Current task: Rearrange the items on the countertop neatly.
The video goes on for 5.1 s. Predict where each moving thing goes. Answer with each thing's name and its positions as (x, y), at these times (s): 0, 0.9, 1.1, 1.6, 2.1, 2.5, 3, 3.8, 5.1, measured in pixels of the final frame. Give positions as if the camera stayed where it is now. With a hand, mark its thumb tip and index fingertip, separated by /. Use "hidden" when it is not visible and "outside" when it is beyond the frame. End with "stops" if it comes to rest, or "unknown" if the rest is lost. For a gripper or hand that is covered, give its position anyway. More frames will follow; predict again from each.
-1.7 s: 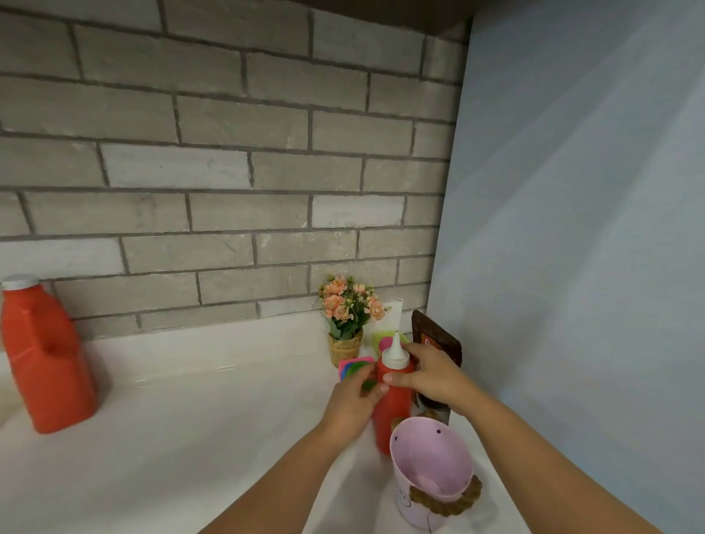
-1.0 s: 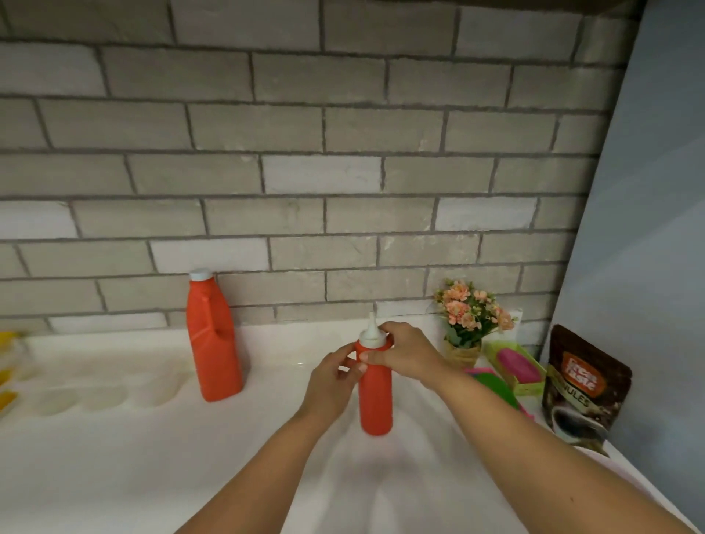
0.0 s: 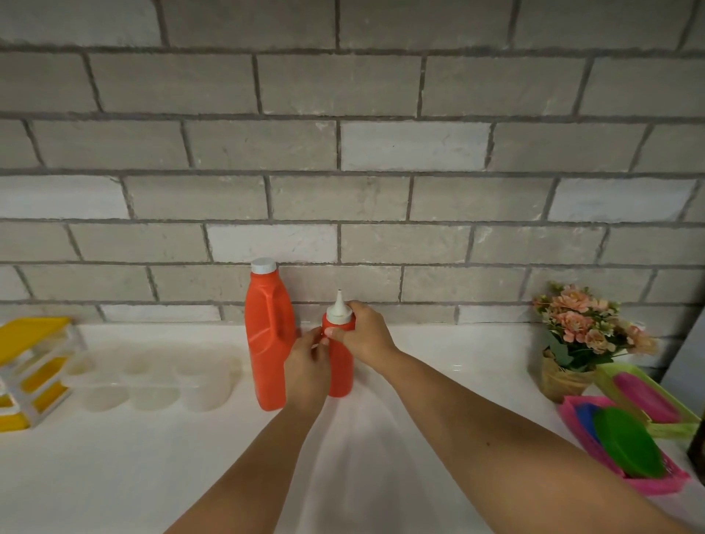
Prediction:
red squeeze bottle: (339, 352) (330, 337) (331, 351) stops
brown coffee granules pouch: (700, 451) (700, 451) (700, 451) (700, 451) outside outside outside (411, 352) (386, 357)
left hand: (323, 338)/(324, 326) (333, 355)/(333, 337) (371, 348)/(371, 326) (568, 347)/(568, 321) outside outside outside (413, 372)/(408, 355) (483, 382)/(491, 372)
right hand: (325, 329)/(337, 312) (362, 317)/(361, 302) (406, 311)/(399, 303) (657, 310)/(638, 303) outside outside outside (423, 305)/(428, 314) (493, 356)/(490, 358)

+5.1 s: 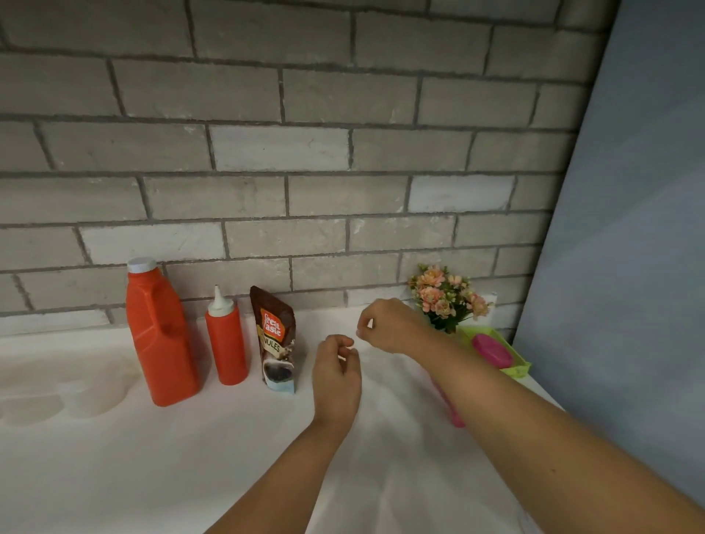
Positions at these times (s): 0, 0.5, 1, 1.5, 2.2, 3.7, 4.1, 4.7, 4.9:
pink plastic drawer: (453, 413) (453, 413) (477, 398) (472, 397) (409, 407) outside outside outside outside
green round lid: (470, 381) (470, 381) (472, 387) (464, 386) (401, 391) outside (32, 359) (78, 363) (80, 362)
blue round lid: (448, 372) (448, 372) (444, 371) (438, 370) (373, 366) outside outside outside outside
left hand: (348, 350)/(353, 342) (445, 387)/(447, 390) (453, 365)/(446, 381) (447, 367)/(435, 380) (361, 362)/(363, 377) outside outside outside outside
right hand: (356, 328)/(358, 330) (490, 378)/(496, 365) (485, 380)/(488, 381) (478, 379)/(479, 387) (415, 386)/(419, 392) outside outside/(49, 329) (44, 375)/(79, 351) (37, 374)/(77, 347)

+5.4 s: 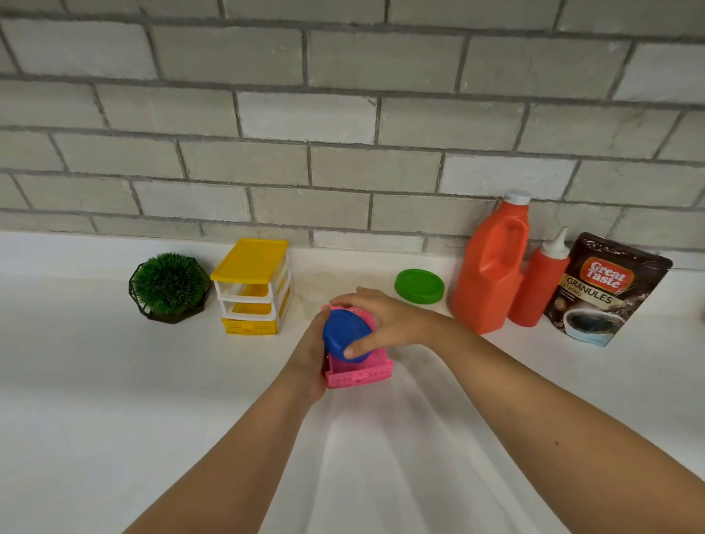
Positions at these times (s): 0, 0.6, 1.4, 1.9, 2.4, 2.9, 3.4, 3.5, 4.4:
pink plastic drawer: (356, 355) (349, 345) (320, 346) (304, 359) (242, 357) (211, 338) (225, 317) (236, 311) (241, 301)
blue round lid: (347, 335) (337, 299) (365, 279) (375, 281) stops
left hand: (338, 304)/(359, 314) (304, 302)/(349, 313) (282, 307)/(319, 319) (268, 321)/(303, 333) (222, 317)/(258, 335) (204, 281)/(216, 263) (205, 288)/(231, 275) (204, 289)/(230, 275) (228, 284)/(232, 268)
right hand: (345, 352)/(330, 303) (321, 306)/(328, 268) (352, 287)/(357, 266) (323, 315)/(318, 309) (255, 369)/(267, 368) (232, 349)/(242, 353) (255, 329)/(250, 320) (252, 316)/(264, 293) (281, 315)/(295, 319)

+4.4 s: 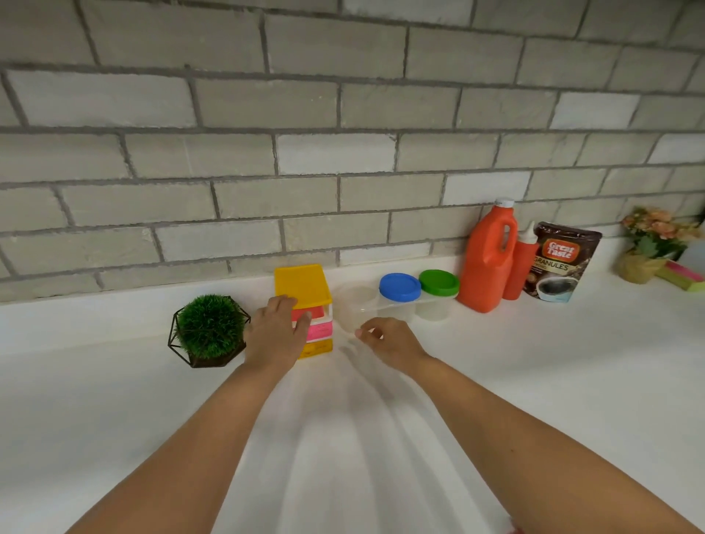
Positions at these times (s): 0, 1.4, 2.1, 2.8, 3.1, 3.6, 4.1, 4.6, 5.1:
lilac bucket with rope handles: hidden outside outside outside outside (688, 288) (642, 270) (629, 264) (629, 261)
left hand: (305, 310)/(294, 296) outside outside outside outside (656, 281)/(657, 281) (617, 260)/(605, 259) (604, 261)/(580, 260) (610, 268)/(586, 264)
right hand: (356, 329)/(361, 331) outside outside outside outside (700, 266)/(677, 264) (648, 259)/(631, 259) (629, 257)/(620, 260) (627, 258)/(610, 255)

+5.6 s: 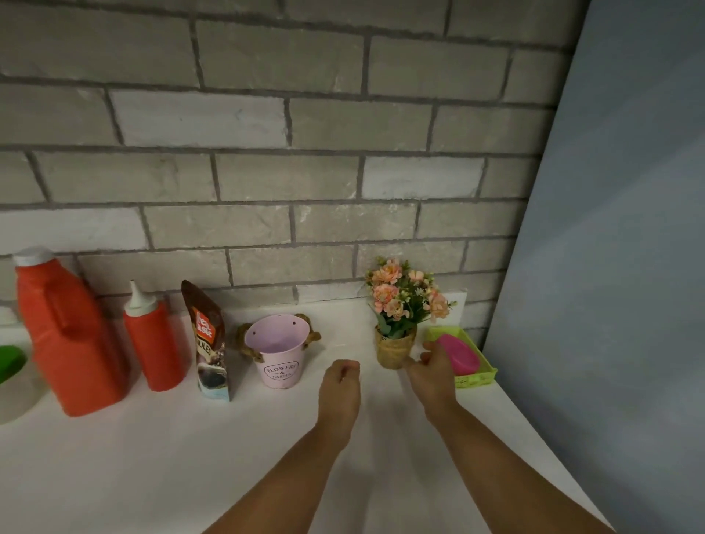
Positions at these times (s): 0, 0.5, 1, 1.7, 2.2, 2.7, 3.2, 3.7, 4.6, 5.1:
peach flowers in woven pot: (401, 310) (401, 310) (388, 293) (292, 277) (284, 302) stops
lime green plastic drawer: (463, 359) (463, 359) (463, 359) (463, 359) (463, 359) (463, 359) (463, 359) (450, 356) (394, 382) (283, 444)
pink round lid: (459, 355) (459, 355) (459, 355) (459, 355) (459, 355) (459, 355) (459, 355) (452, 348) (402, 377) (289, 451)
left hand: (355, 369)/(365, 367) (374, 325)/(389, 325) (358, 308)/(373, 309) (263, 308)/(268, 289) (281, 364)/(260, 317) (280, 382)/(240, 332) (335, 393)/(307, 360) (419, 378)/(402, 354) (364, 376)/(367, 379) (258, 426)/(291, 431)
right hand: (399, 356)/(420, 344) (395, 335)/(405, 318) (383, 318)/(393, 304) (287, 306)/(298, 290) (283, 337)/(292, 321) (288, 366)/(307, 315) (393, 340)/(399, 322) (432, 365)/(466, 330) (389, 405)/(409, 351) (265, 509)/(288, 419)

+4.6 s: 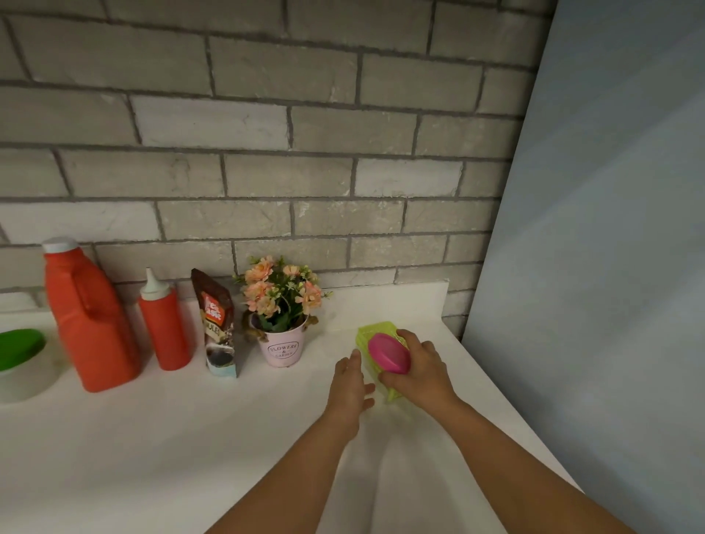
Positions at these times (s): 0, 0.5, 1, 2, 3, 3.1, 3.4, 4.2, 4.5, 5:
lime green plastic drawer: (382, 359) (287, 407) (11, 531) outside outside outside outside outside outside outside
pink round lid: (389, 353) (291, 410) outside outside outside outside outside outside stops
left hand: (356, 352)/(358, 357) (266, 390)/(294, 395) outside/(12, 503) outside outside outside outside outside outside outside
right hand: (378, 377)/(396, 331) (276, 450)/(291, 385) outside outside outside outside outside outside outside outside

